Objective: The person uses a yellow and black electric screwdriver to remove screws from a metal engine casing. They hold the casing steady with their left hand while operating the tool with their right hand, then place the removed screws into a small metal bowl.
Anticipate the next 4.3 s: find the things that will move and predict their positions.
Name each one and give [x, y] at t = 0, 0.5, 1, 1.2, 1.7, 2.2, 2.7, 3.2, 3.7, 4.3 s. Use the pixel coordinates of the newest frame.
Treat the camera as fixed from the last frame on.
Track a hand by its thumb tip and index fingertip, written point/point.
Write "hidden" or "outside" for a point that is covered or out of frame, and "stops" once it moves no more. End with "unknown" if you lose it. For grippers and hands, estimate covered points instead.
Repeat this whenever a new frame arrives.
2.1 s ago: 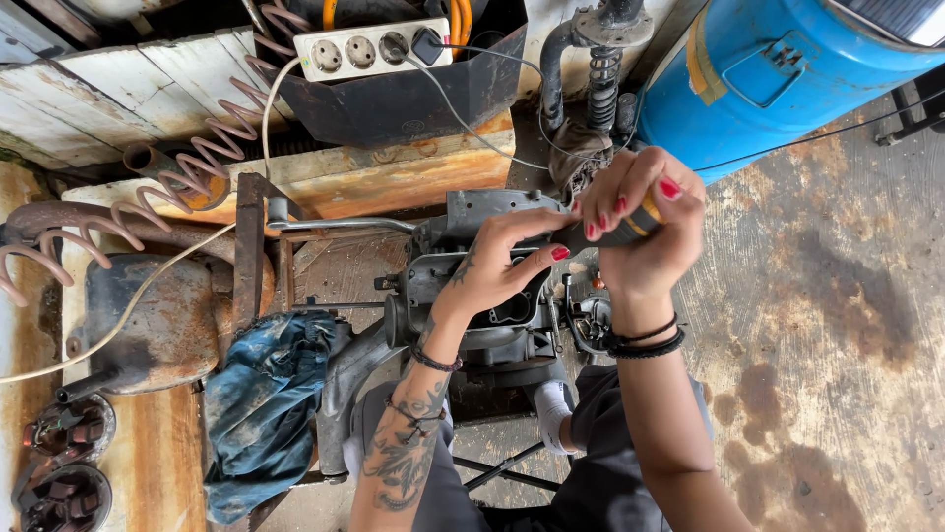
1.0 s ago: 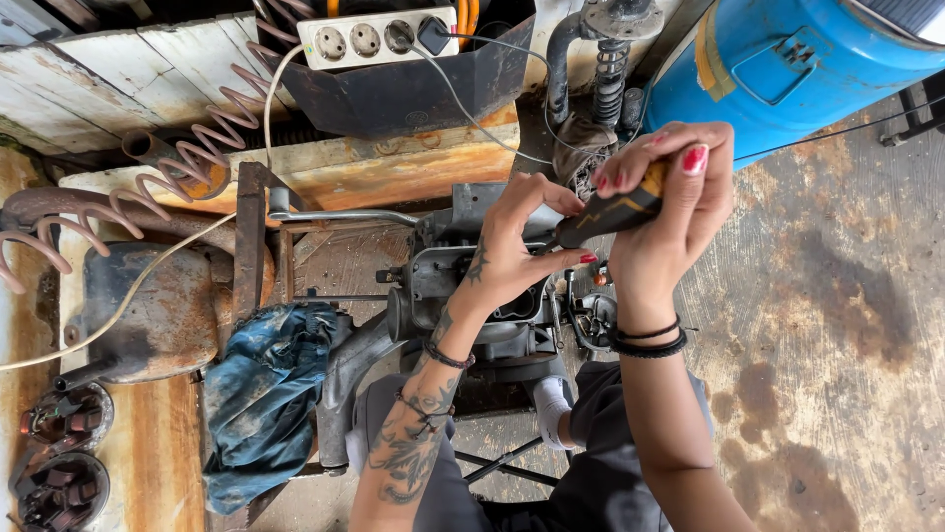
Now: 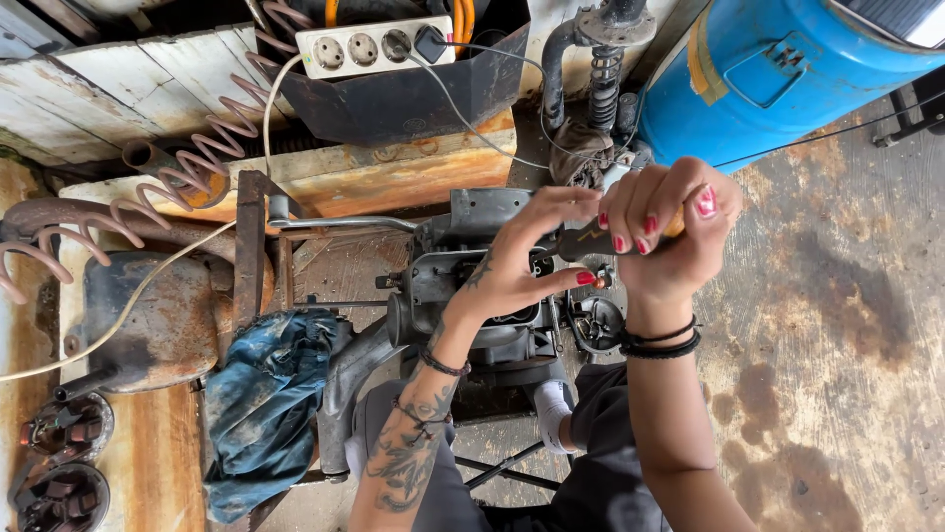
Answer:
yellow and black screwdriver: [594, 238] [606, 224] [600, 223] [596, 214] [586, 235] [597, 226] [592, 224] [587, 214] [611, 217] [603, 214]
left hand: [598, 273]/[603, 211] [597, 263]/[584, 222] [581, 244]/[597, 216] [589, 250]/[584, 205] [580, 257]/[599, 219] [590, 260]/[588, 215] [568, 244]/[579, 218] [576, 249]/[584, 209] [576, 245]/[583, 220] [585, 248]/[582, 211]
right hand: [708, 190]/[658, 231] [647, 162]/[647, 175] [693, 153]/[662, 176] [664, 148]/[647, 136] [653, 188]/[651, 173] [623, 170]/[634, 164] [611, 174]/[614, 144] [592, 200]/[625, 162] [669, 206]/[623, 181] [636, 205]/[671, 154]

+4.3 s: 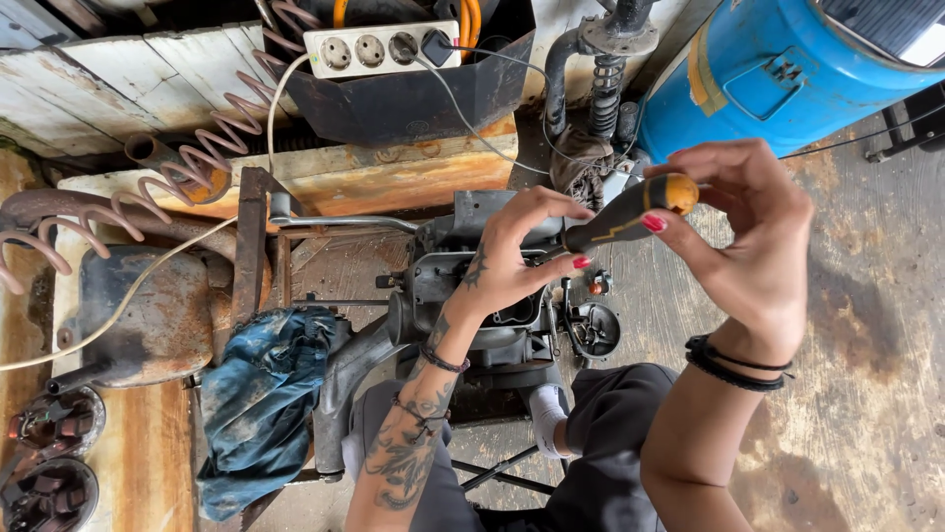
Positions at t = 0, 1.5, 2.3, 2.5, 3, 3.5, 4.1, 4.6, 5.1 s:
yellow and black screwdriver: [611, 222] [610, 223] [611, 227] [612, 224] [604, 233] [634, 225] [610, 224] [581, 234] [604, 230]
left hand: [592, 254]/[589, 219] [594, 260]/[576, 230] [585, 261]/[585, 228] [585, 257]/[590, 223] [595, 265]/[587, 230] [591, 249]/[612, 215] [592, 260]/[590, 225] [582, 266]/[571, 236] [576, 253]/[587, 228]
right hand: [645, 214]/[680, 164] [647, 205]/[667, 160] [646, 224]/[655, 167] [632, 204]/[655, 181] [622, 218]/[606, 184] [714, 184]/[705, 150] [643, 200]/[677, 164] [618, 232]/[608, 196] [666, 209]/[631, 206]

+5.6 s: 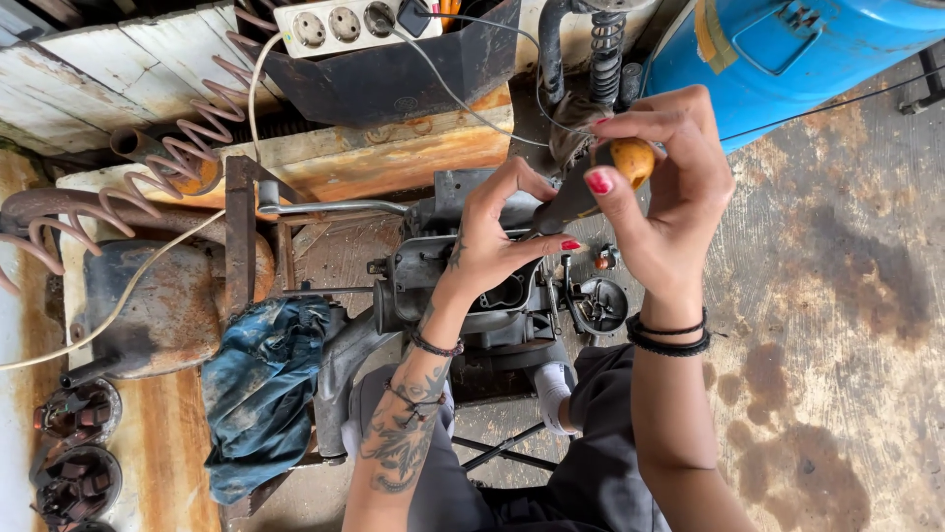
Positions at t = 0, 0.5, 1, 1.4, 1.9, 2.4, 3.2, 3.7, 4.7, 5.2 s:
yellow and black screwdriver: [571, 198] [573, 200] [580, 199] [577, 206] [586, 197] [572, 205] [579, 214] [572, 201] [592, 215] [591, 215]
left hand: [575, 239]/[549, 204] [566, 237]/[559, 211] [543, 223]/[576, 199] [572, 239]/[570, 203] [555, 227]/[561, 199] [571, 242]/[570, 215] [576, 244]/[571, 217] [577, 236]/[564, 218] [573, 242]/[573, 216] [568, 231]/[576, 223]
right hand: [598, 171]/[599, 136] [617, 181]/[593, 145] [630, 176]/[601, 151] [594, 181]/[593, 127] [640, 181]/[603, 146] [590, 191]/[569, 131] [606, 197]/[580, 189] [574, 199]/[617, 130] [630, 174]/[599, 150] [613, 187]/[590, 145]

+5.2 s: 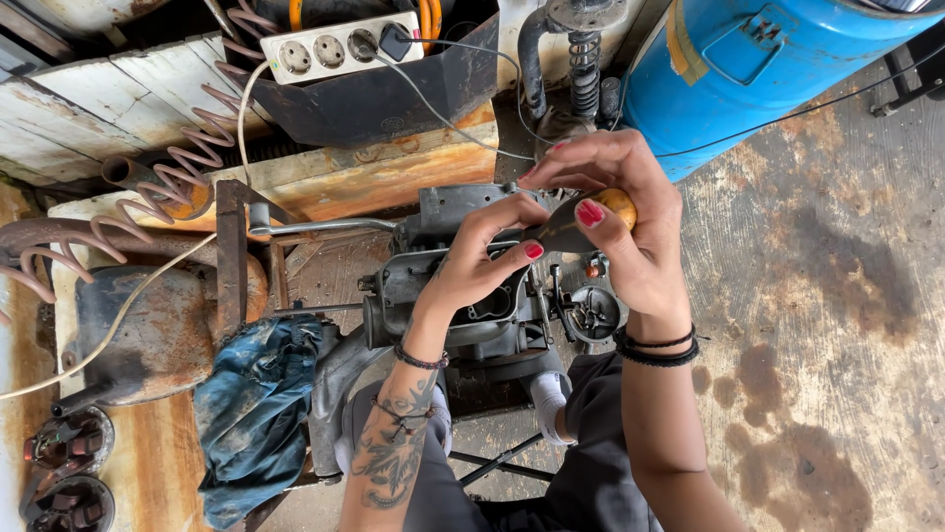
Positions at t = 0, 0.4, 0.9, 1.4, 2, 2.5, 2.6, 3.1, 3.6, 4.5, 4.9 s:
yellow and black screwdriver: [567, 226] [562, 228] [573, 236] [561, 242] [552, 234] [552, 234] [556, 225] [560, 224] [534, 213] [560, 212] [574, 207]
left hand: [547, 242]/[556, 234] [554, 256]/[548, 229] [550, 250]/[561, 235] [555, 265]/[533, 242] [549, 261]/[537, 224] [547, 257]/[536, 225] [551, 256]/[533, 222] [536, 247]/[542, 228] [549, 249]/[525, 213] [550, 242]/[554, 201] [543, 242]/[550, 212]
right hand: [582, 200]/[560, 161] [593, 224]/[564, 179] [595, 194]/[571, 198] [572, 222]/[546, 216] [556, 210]/[537, 197] [555, 215]/[538, 186] [542, 214]/[533, 184] [541, 209]/[533, 180] [507, 223]/[510, 195] [577, 216]/[590, 157] [607, 197]/[603, 156]

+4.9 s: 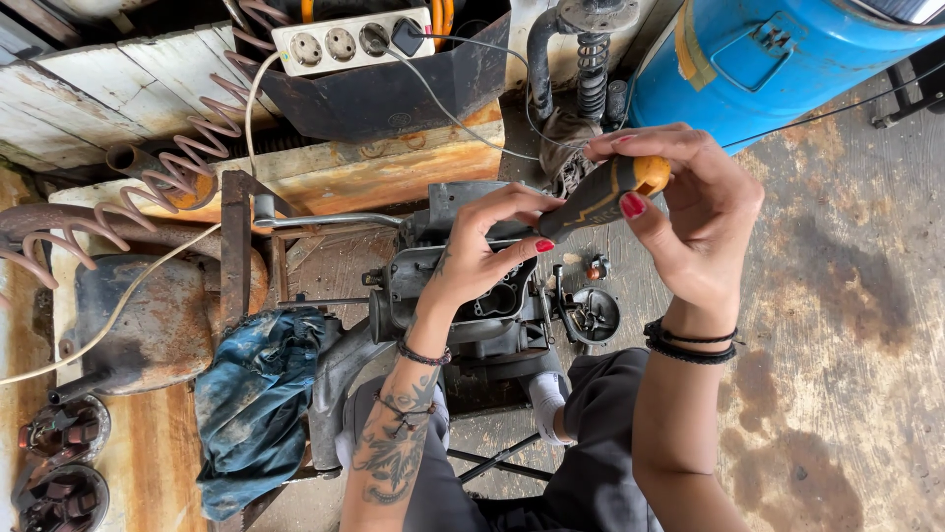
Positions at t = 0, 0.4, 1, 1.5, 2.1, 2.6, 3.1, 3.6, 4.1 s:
yellow and black screwdriver: [588, 202] [590, 208] [579, 210] [588, 212] [562, 210] [583, 204] [577, 196] [568, 208] [567, 202]
left hand: [554, 237]/[561, 207] [554, 237]/[569, 208] [563, 245]/[560, 209] [558, 239]/[567, 208] [561, 244]/[541, 212] [557, 237]/[563, 203] [554, 233]/[565, 195] [563, 245]/[555, 212] [561, 244]/[548, 210]
right hand: [624, 192]/[620, 151] [629, 188]/[608, 144] [606, 195]/[626, 123] [640, 190]/[628, 151] [575, 224]/[607, 156] [636, 188]/[623, 153] [612, 192]/[614, 141] [596, 213]/[609, 154] [636, 196]/[623, 158]

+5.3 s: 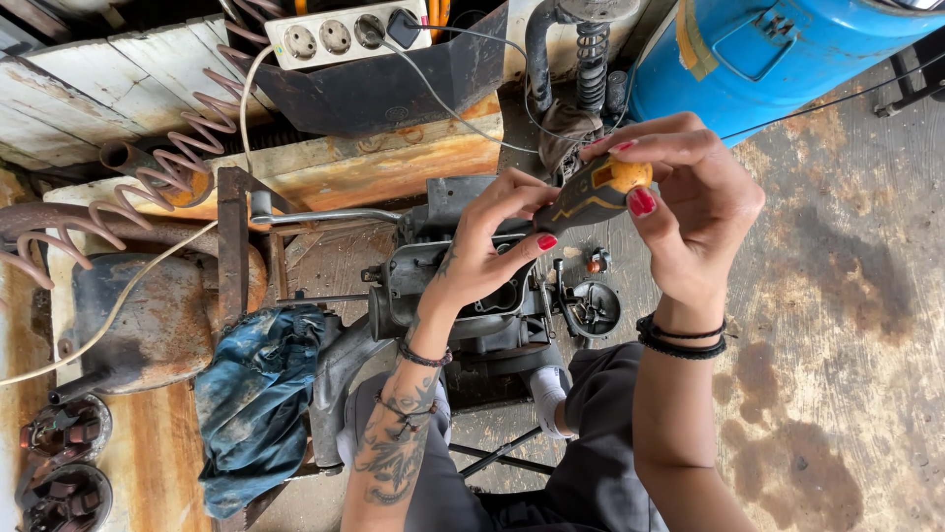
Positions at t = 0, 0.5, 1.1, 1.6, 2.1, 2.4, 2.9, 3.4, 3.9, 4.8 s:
yellow and black screwdriver: [582, 199] [567, 202] [565, 178] [525, 171] [462, 150] [463, 152] [447, 147] [437, 149] [437, 162] [426, 166]
long metal screw with spring: hidden hidden hidden hidden hidden hidden [518, 239] [576, 163] [548, 182] [536, 193]
left hand: [554, 232]/[562, 199] [564, 241]/[552, 207] [546, 220]/[554, 193] [537, 215]/[532, 180] [500, 199]/[488, 169] [504, 198]/[490, 168] [492, 193]/[473, 161] [447, 187]/[459, 171] [504, 195]/[479, 192] [507, 201]/[469, 200]
right hand: [635, 188]/[623, 160] [603, 208]/[628, 143] [657, 173]/[647, 116] [552, 218]/[524, 196] [493, 259]/[518, 241] [500, 248]/[520, 246] [515, 239]/[511, 240] [557, 170]/[557, 161] [552, 184]/[545, 176] [547, 200]/[537, 186]

